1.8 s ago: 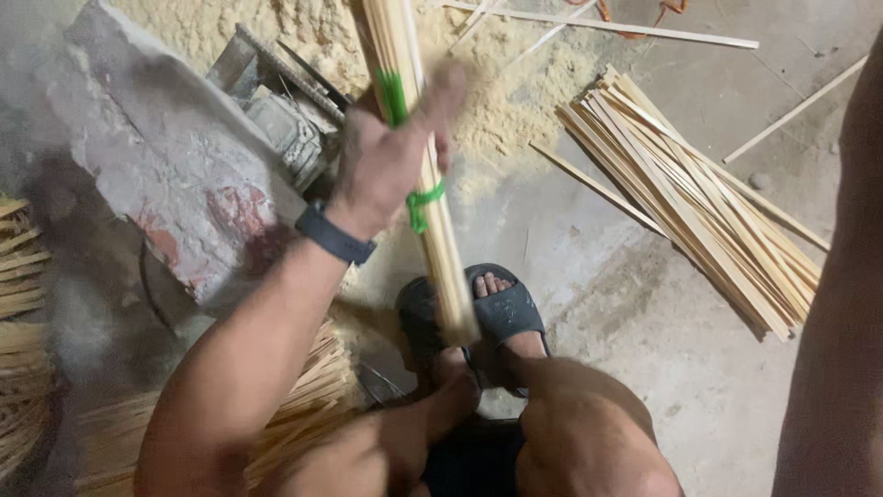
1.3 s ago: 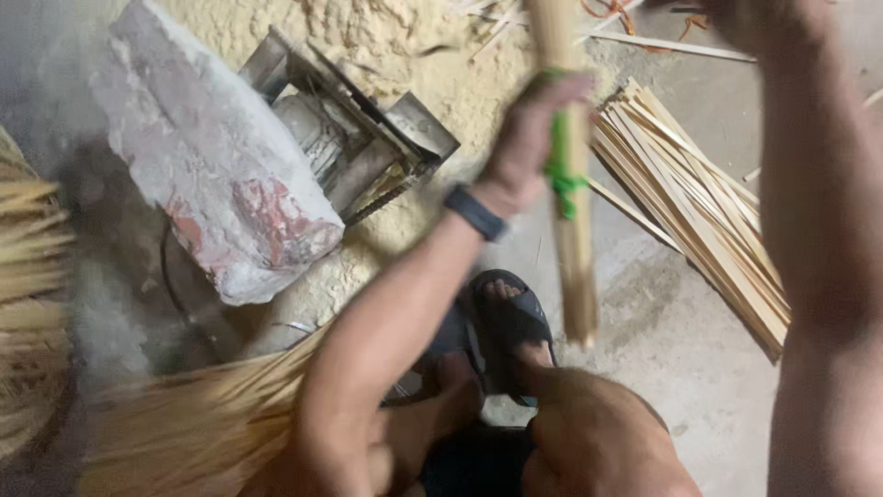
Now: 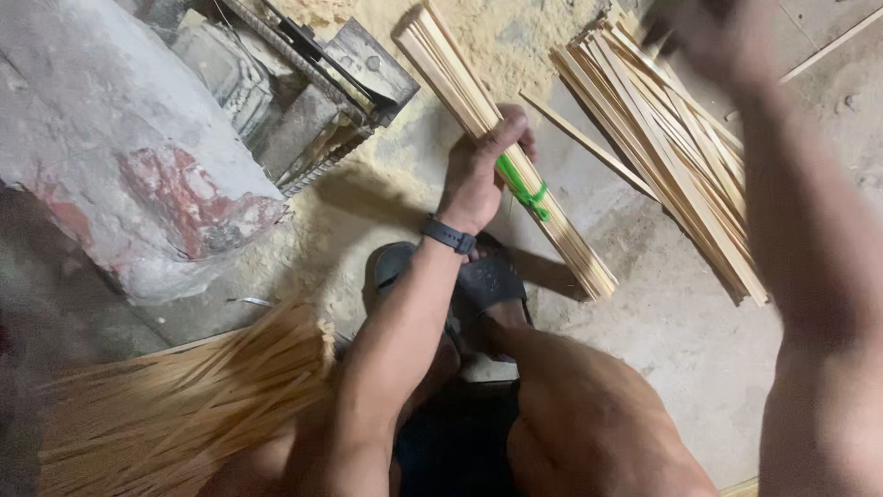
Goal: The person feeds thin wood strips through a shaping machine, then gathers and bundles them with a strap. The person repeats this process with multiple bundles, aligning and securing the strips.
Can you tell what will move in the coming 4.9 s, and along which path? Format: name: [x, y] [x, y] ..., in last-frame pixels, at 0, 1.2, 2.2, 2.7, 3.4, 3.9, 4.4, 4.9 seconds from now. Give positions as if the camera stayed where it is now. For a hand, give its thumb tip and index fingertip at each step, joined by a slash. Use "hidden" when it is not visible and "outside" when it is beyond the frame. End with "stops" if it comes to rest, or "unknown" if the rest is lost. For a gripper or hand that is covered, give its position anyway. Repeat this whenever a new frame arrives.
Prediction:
bundle of thin wood strips: [504, 152] [503, 180] [494, 186] [498, 212] [494, 214] [494, 242] [480, 230] [479, 225]
green tie strap: [524, 191] [529, 192] [535, 224] [622, 173] outside stops
thin wood strip: hidden hidden hidden hidden hidden hidden [479, 203] [486, 184]
left hand: [522, 140]/[527, 131] [435, 118]/[479, 124] [488, 149]/[503, 148] [457, 155]/[488, 167] [452, 170]/[468, 164] [445, 174]/[446, 162] [423, 161]/[430, 151] [420, 155]/[433, 146]

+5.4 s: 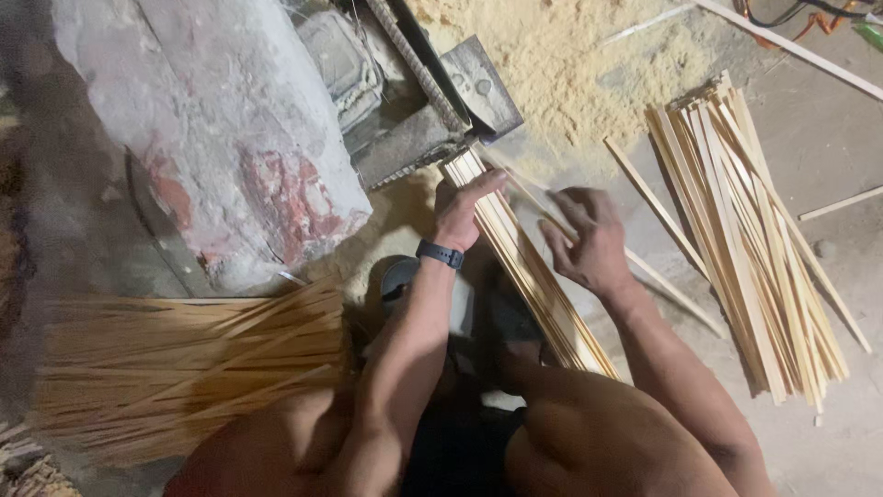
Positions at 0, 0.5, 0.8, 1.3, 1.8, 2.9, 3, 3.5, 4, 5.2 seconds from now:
thin wood strip: [600, 239] [613, 254] [613, 254] [613, 254] [613, 254] [613, 254] [613, 254] hidden hidden hidden
thin wood strip: hidden [547, 235] [591, 239] [611, 237] [611, 237] [611, 237] [611, 237] hidden hidden hidden
thin wood strip: hidden hidden hidden hidden hidden hidden hidden [565, 238] [586, 241] hidden
right hand: [550, 215]/[551, 201] [500, 175]/[504, 172] [540, 215]/[545, 199] [503, 173]/[504, 167] [524, 190]/[526, 191] [502, 164]/[499, 156] [512, 172]/[509, 165] [532, 198]/[530, 191] [540, 208]/[542, 194] [520, 181]/[519, 171]

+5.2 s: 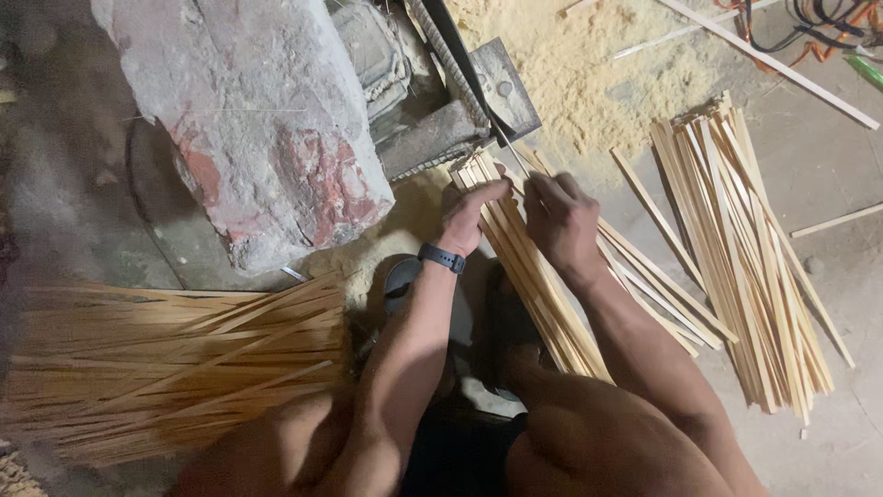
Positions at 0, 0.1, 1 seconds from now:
right hand: [529, 187]/[528, 176] [517, 173]/[517, 162] [514, 184]/[519, 184]

